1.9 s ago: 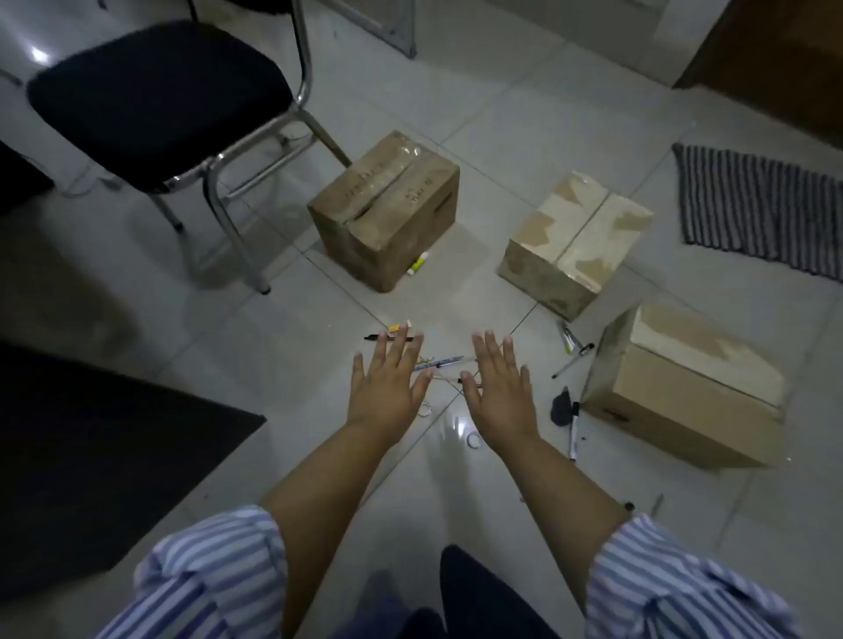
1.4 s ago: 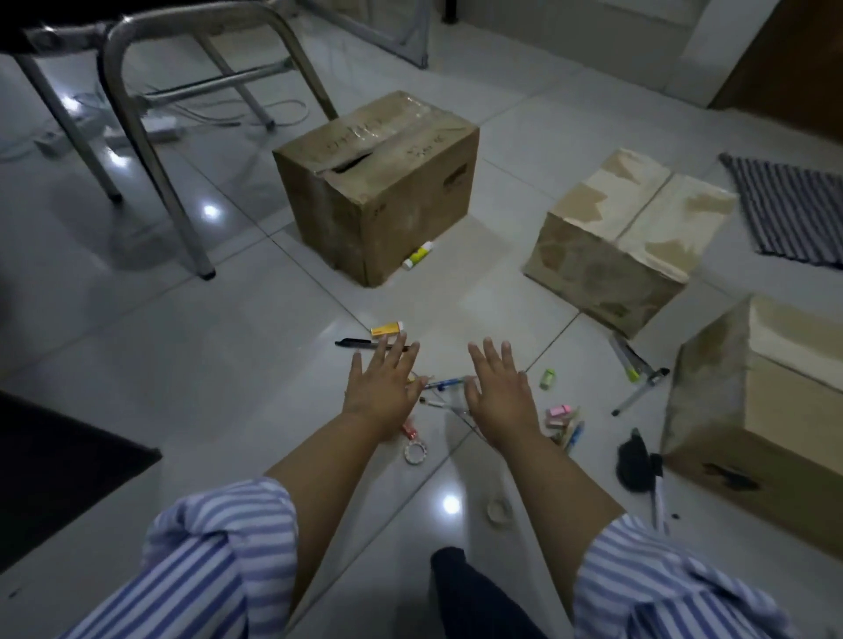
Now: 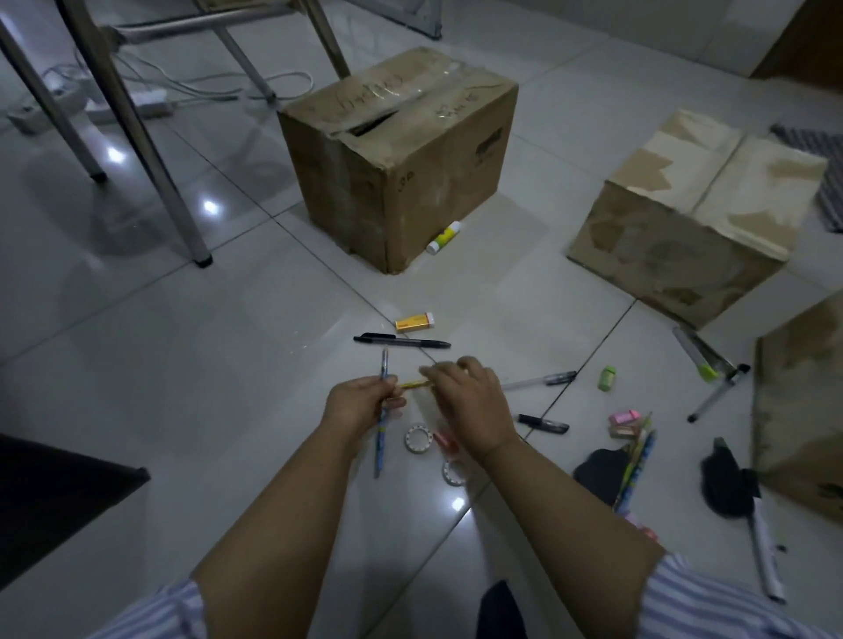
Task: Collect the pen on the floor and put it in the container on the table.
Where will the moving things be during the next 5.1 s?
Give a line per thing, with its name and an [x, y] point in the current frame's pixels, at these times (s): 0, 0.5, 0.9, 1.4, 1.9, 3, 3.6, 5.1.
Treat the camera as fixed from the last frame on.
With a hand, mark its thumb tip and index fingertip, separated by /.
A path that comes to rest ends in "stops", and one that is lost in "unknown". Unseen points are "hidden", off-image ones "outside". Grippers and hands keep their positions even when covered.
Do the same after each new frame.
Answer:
blue patterned pencil: [382, 412] [401, 374] [433, 373] [452, 380] [422, 378] [392, 419] [384, 430] [436, 471]
yellow pencil: [420, 383] [423, 384] [445, 362] [461, 367] [429, 367] [388, 397] [377, 398] [448, 443]
clear pen with black cap: [522, 419] [522, 419] [522, 419] [573, 409] [555, 377] [404, 414] [387, 420] [452, 469]
clear pen with grey cap: [532, 383] [532, 383] [532, 383] [532, 383] [555, 373] [409, 412] [395, 418] [461, 458]
black pen: [402, 341] [402, 341] [402, 341] [402, 341] [402, 341] [402, 341] [397, 351] [468, 454]
left hand: [396, 380]/[398, 383] [400, 373]/[401, 363] [428, 380]/[430, 371] [455, 387]/[459, 385] [424, 382]/[430, 382] [400, 384]/[405, 381] [393, 391]/[398, 389] [466, 435]/[475, 428]
right hand: [439, 395]/[424, 369] [438, 377]/[430, 375] [536, 389]/[529, 388] [547, 430]/[546, 415] [530, 381]/[539, 385] [413, 379]/[397, 376] [438, 368]/[430, 343] [456, 389]/[453, 407]

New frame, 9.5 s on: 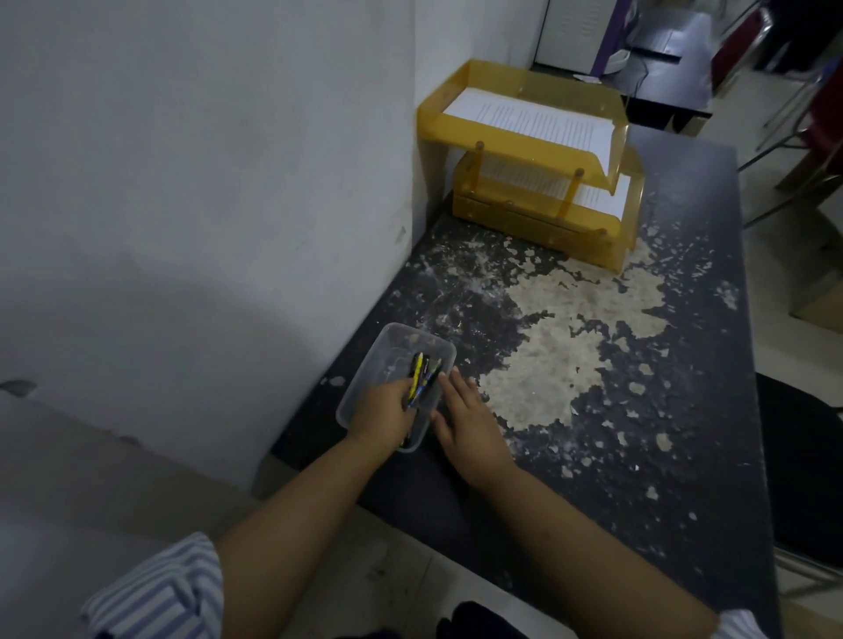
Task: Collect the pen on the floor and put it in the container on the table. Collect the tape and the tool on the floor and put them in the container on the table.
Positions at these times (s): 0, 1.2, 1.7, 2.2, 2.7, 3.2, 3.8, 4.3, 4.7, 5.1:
yellow pencil: [415, 378] [397, 369] [394, 370] [400, 369] [401, 378] [401, 378] hidden hidden hidden hidden
left hand: [413, 403]/[418, 383] [382, 392]/[388, 379] [387, 407]/[385, 393] [391, 396]/[403, 388] [451, 425]/[460, 399] outside outside outside outside outside
right hand: [431, 411]/[441, 371] [433, 423]/[439, 377] [433, 423]/[439, 377] [433, 421]/[441, 377] [481, 446]/[500, 401] outside outside outside outside outside

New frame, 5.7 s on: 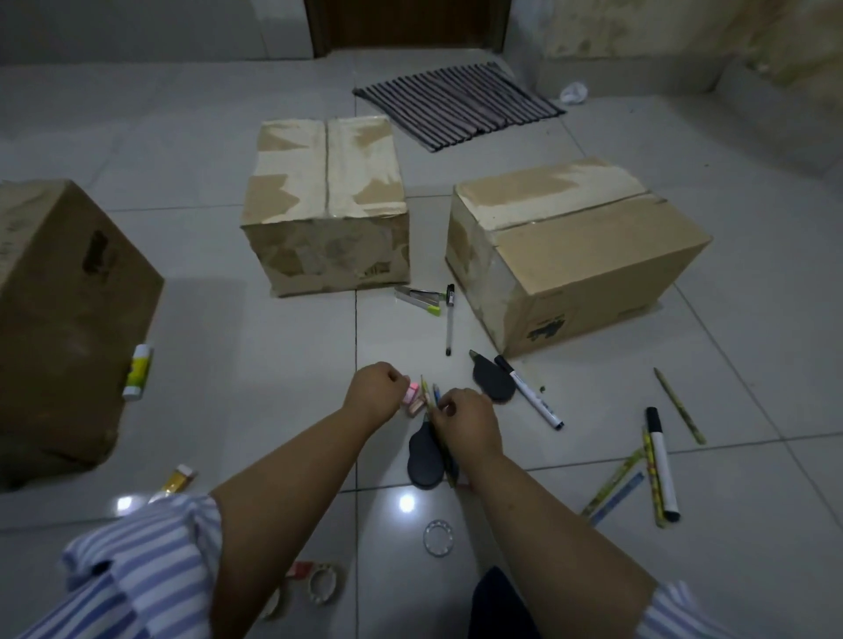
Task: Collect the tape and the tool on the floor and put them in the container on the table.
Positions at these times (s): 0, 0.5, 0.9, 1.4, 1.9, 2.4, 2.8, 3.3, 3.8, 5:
green-yellow pencil: [433, 419] [421, 400] [399, 406] [508, 387] [594, 457] [593, 450] [580, 460] [576, 467] [577, 462] [556, 486]
blue and green pencil: [444, 419] [446, 424] [447, 427] [599, 405] [688, 459] [642, 435] [626, 435] [592, 459] [596, 462] [577, 485]
white marker with black cap: [663, 464] [663, 464] [663, 464] [663, 464] [661, 456] [602, 430] [579, 440] [575, 450] [578, 453] [559, 470]
olive patterned pencil: [680, 406] [680, 406] [680, 406] [680, 406] [680, 406] [680, 406] [680, 406] [680, 406] [684, 414] [686, 489]
yellow patterned pencil: [653, 476] [653, 476] [653, 476] [653, 476] [653, 476] [653, 476] [653, 476] [653, 476] [653, 476] [676, 496]
left hand: [403, 375]/[402, 391] [429, 375]/[427, 389] [410, 361]/[418, 376] [524, 354]/[519, 364] [601, 452]/[595, 453] [589, 412]/[600, 417] [588, 423]/[588, 425] [590, 436]/[588, 438] [597, 438]/[586, 440] [578, 454]/[580, 460]
right hand: [434, 405]/[441, 412] [425, 392]/[423, 406] [441, 412]/[451, 412] [591, 388]/[593, 391] [660, 454]/[667, 466] [610, 421]/[605, 429] [622, 431]/[617, 419] [680, 440]/[675, 433] [709, 430]/[697, 425] [677, 500]/[673, 502]

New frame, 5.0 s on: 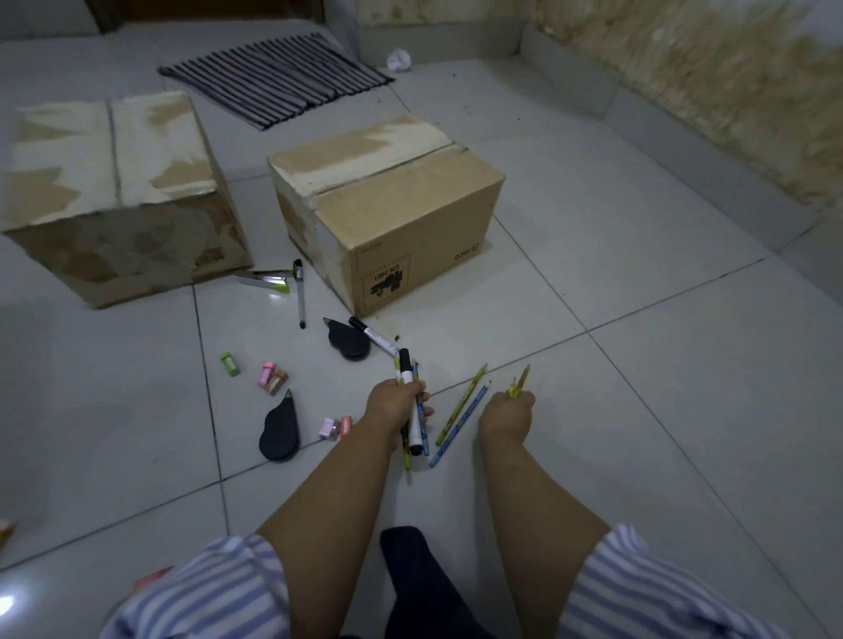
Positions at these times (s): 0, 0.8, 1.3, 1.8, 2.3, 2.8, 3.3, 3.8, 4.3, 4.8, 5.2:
green-yellow pencil: [402, 415] [397, 430] [375, 419] [372, 419] [371, 415] [346, 413] [314, 395] [255, 369] [264, 380] [305, 396] [335, 385]
blue and green pencil: [421, 408] [415, 421] [392, 404] [386, 407] hidden hidden hidden hidden hidden hidden hidden
white marker with black cap: [411, 402] [405, 413] [380, 402] [376, 404] [373, 397] [344, 395] [311, 378] [246, 348] [254, 363] [296, 376] [335, 369]
olive patterned pencil: [519, 389] [488, 373] [441, 363] [399, 391] [389, 388] [361, 389] [332, 373] [273, 346] [282, 358] [318, 370] [354, 366]
yellow patterned pencil: [511, 397] [495, 382] [435, 380] [394, 400] [385, 395] [356, 395] [327, 377] [264, 348] [273, 361] [311, 373] [347, 368]
blue pencil: [460, 426] [442, 416] [430, 409] [406, 410] [396, 407] [367, 403] [335, 386] [271, 353] [281, 367] [321, 380] [357, 379]
green patterned pencil: [461, 406] [461, 406] [434, 390] [396, 405] [393, 398] [360, 396] [321, 373] [248, 340] [257, 355] [307, 372] [346, 367]
white marker with black cap: [378, 339] [378, 339] [378, 339] [378, 339] [378, 339] [378, 339] [375, 321] [293, 291] [305, 316] [377, 351] [412, 345]
clear pen with black cap: [300, 294] [300, 294] [300, 294] [300, 294] [300, 294] [300, 294] [300, 294] [300, 294] [329, 314] [363, 338] [399, 334]
left hand: [423, 384]/[424, 387] [416, 397]/[416, 400] [386, 382]/[384, 384] [379, 388]/[382, 382] [379, 375]/[384, 370] [356, 370]/[363, 373] [324, 356]/[329, 357] [258, 329]/[261, 329] [266, 341]/[266, 343] [303, 354]/[304, 354] [342, 349]/[341, 350]
right hand: [507, 398]/[509, 402] [478, 371]/[484, 392] [432, 342]/[424, 366] [397, 383]/[382, 388] [380, 384]/[386, 381] [406, 340]/[402, 338] [400, 346]/[394, 337] [300, 301]/[310, 300] [297, 330]/[301, 343] [369, 363]/[369, 363] [395, 351]/[389, 333]

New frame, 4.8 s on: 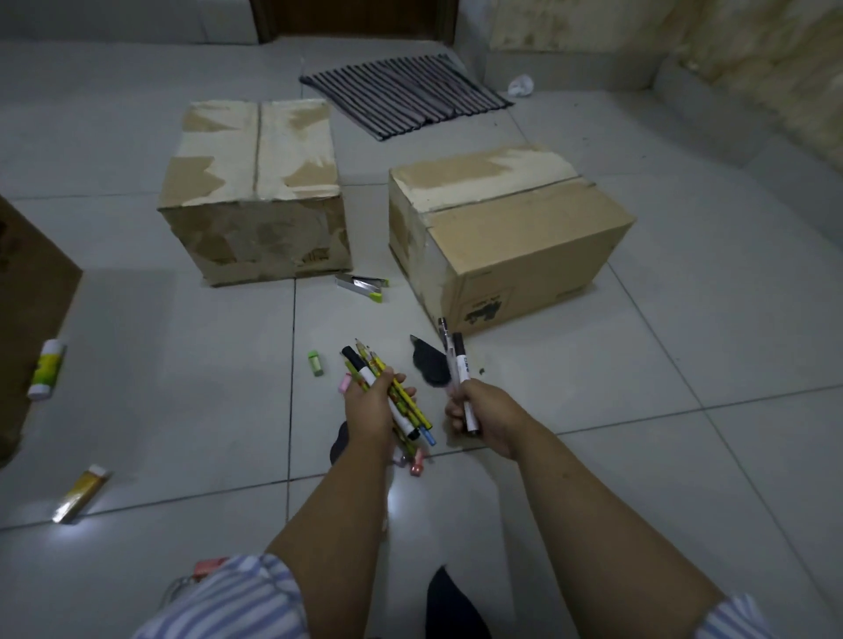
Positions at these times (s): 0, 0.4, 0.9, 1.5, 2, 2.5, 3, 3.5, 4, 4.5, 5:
green-yellow pencil: [383, 414] [414, 408] [438, 373] hidden hidden hidden hidden hidden hidden hidden hidden
white marker with black cap: [381, 393] [417, 395] [442, 349] hidden hidden hidden hidden hidden hidden hidden hidden
olive patterned pencil: [399, 389] [436, 392] [469, 347] hidden hidden hidden hidden hidden hidden hidden hidden
yellow patterned pencil: [393, 391] [428, 393] [458, 343] hidden hidden hidden hidden hidden hidden hidden hidden
blue pencil: [404, 403] [439, 411] [472, 371] hidden hidden hidden hidden hidden hidden hidden hidden
green patterned pencil: [399, 397] [434, 401] [465, 356] hidden hidden hidden hidden hidden hidden hidden hidden
white marker with black cap: [465, 383] [500, 384] [547, 361] hidden hidden hidden hidden hidden hidden hidden hidden
clear pen with black cap: [450, 365] [486, 367] [531, 356] hidden hidden hidden hidden hidden hidden hidden hidden
left hand: [390, 370]/[389, 370] [428, 373]/[426, 373] [455, 316]/[455, 315] unknown
right hand: [453, 394]/[454, 395] [480, 385]/[477, 365] [519, 352]/[501, 338] unknown

